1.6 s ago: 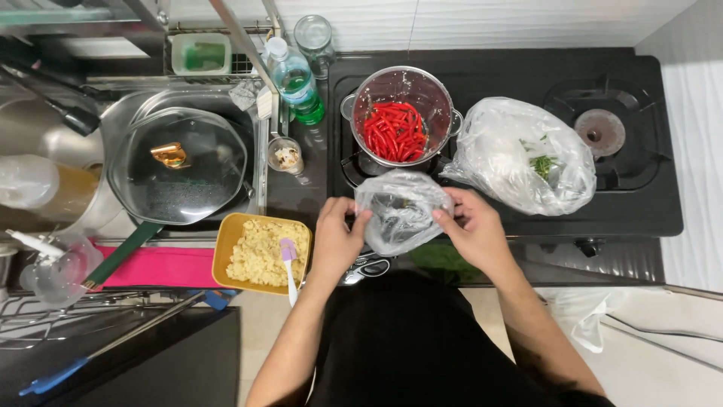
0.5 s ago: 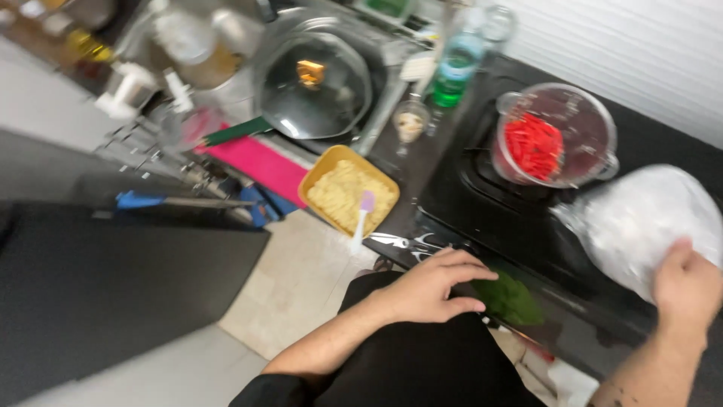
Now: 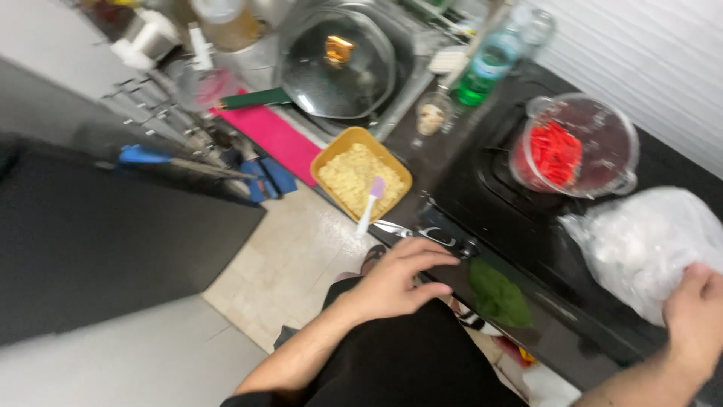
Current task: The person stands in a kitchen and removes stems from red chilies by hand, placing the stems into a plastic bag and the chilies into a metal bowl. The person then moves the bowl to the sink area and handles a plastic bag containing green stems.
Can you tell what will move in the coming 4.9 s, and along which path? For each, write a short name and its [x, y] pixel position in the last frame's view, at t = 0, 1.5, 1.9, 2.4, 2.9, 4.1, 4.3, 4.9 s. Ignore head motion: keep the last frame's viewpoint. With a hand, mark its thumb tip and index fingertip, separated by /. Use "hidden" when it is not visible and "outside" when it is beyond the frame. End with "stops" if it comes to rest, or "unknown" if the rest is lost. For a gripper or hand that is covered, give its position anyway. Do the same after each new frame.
small clear plastic bag: [659, 251] [664, 258] [664, 258] [664, 258] [664, 258] [651, 285] [586, 275] [591, 261]
clear plastic chopper bowl: [576, 147] [586, 148] [591, 145] [554, 216] [517, 228] [527, 185] stops
bunch of red chilies: [551, 154] [560, 154] [566, 149] [535, 220] [507, 239] [520, 195] stops
left hand: [450, 290]/[457, 263] [325, 248]/[326, 221] [351, 253]/[351, 223] [457, 273]/[465, 240] [500, 232]/[487, 207] [585, 291]/[580, 254] [624, 297]/[624, 285] [648, 213]/[662, 218]
right hand: [697, 269]/[684, 273] [578, 178]/[590, 194] [568, 183]/[557, 176] [572, 256]/[594, 242] [553, 268]/[563, 244] outside [665, 304]/[675, 309] [690, 326]/[689, 285]

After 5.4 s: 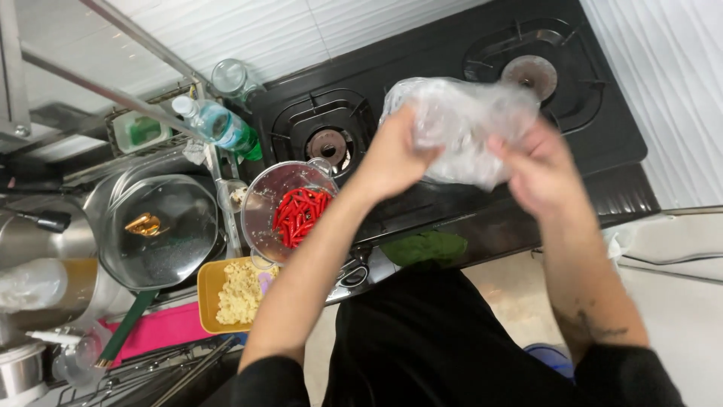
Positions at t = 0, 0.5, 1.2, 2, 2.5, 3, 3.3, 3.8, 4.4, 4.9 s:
small clear plastic bag: [469, 130] [467, 124] [483, 111] [454, 176] [409, 245] [361, 260] [362, 261] [358, 261] stops
left hand: [448, 147]/[443, 105] [432, 123]/[430, 126] [463, 100]/[458, 94] [396, 174]/[415, 183] [392, 286]/[373, 244] [322, 284]/[323, 265] [334, 285]/[320, 264] [326, 293]/[318, 271] [302, 278]/[304, 266] [311, 271]/[305, 255]
right hand: [486, 140]/[491, 116] [500, 159]/[473, 142] [522, 110]/[520, 82] [481, 179]/[468, 164] [409, 236]/[400, 218] [367, 243]/[366, 224] [381, 242]/[373, 218] [385, 228]/[381, 237] [326, 213]/[337, 194] [354, 233]/[337, 187]

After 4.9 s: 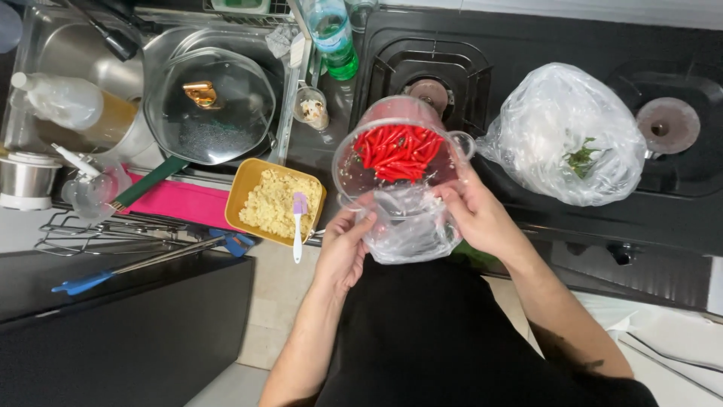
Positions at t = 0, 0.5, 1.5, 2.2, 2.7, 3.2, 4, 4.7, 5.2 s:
small clear plastic bag: [410, 226] [421, 201] [439, 189] [454, 171] [483, 158] [494, 180] stops
clear plastic chopper bowl: [398, 156] [433, 137] [466, 136] [533, 93] hidden hidden [139, 212] [146, 200] [151, 200]
bunch of red chilies: [396, 151] [427, 146] [444, 164] [444, 175] [466, 165] [488, 183] stops
white chopper blade: [76, 161] [76, 161] [76, 161] [76, 161] [76, 161] [76, 161] [73, 166] outside [104, 197]
left hand: [372, 212]/[369, 195] [397, 188]/[388, 163] [408, 169]/[407, 133] [404, 168]/[407, 137] [366, 179]/[347, 144] [78, 171]/[50, 169] [61, 143]/[59, 142] outside [116, 195]/[120, 195]
right hand: [445, 194]/[451, 141] [488, 179]/[498, 125] [524, 171]/[535, 125] [546, 151]/[560, 114] unknown

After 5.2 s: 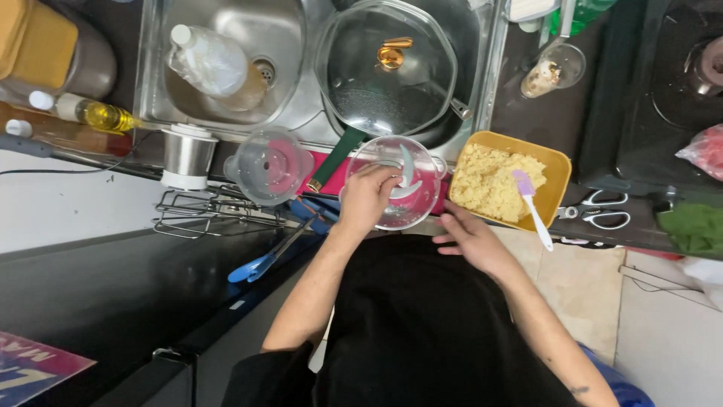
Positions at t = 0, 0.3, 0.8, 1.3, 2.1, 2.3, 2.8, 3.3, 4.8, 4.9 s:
small clear plastic bag: [704, 153] [704, 153] [704, 153] outside [405, 194] [387, 188] [386, 185] [381, 176] [387, 174] [387, 170]
bunch of red chilies: [707, 153] [707, 153] [707, 153] [705, 144] [418, 235] [403, 226] [414, 222] [411, 207] stops
white chopper blade: [399, 179] [410, 182] [432, 176] [475, 173] hidden hidden hidden hidden hidden hidden
left hand: [401, 175]/[405, 175] [405, 184]/[408, 179] [417, 190]/[412, 167] [552, 208]/[531, 169] [446, 240]/[429, 228] [394, 216]/[393, 208] [389, 187]/[389, 178] [371, 174]/[377, 166] [357, 194]/[321, 186] [361, 189]/[333, 170]
right hand: [445, 213]/[446, 202] [551, 212]/[533, 207] outside outside [435, 200]/[416, 208] [415, 192]/[392, 195] [450, 178]/[410, 193] [443, 175]/[408, 200] [415, 193]/[419, 186] [413, 195]/[416, 189]

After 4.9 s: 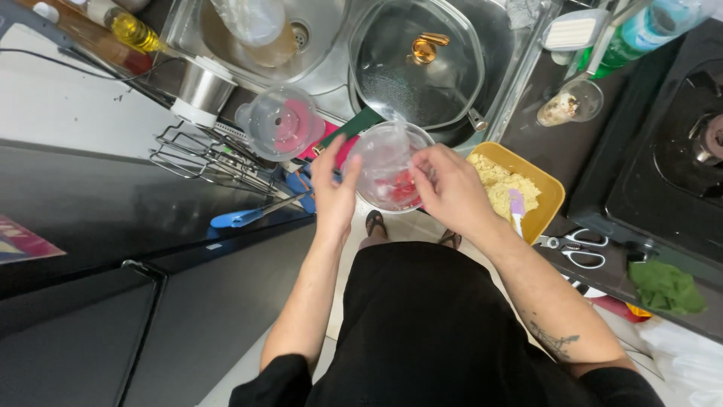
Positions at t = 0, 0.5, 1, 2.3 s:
left hand: [362, 156]/[341, 132] [376, 141]/[374, 138] [361, 133]/[358, 133] [381, 140]/[369, 113]
right hand: [410, 173]/[414, 168] [410, 165]/[415, 157] [427, 152]/[422, 151] [439, 154]/[443, 123]

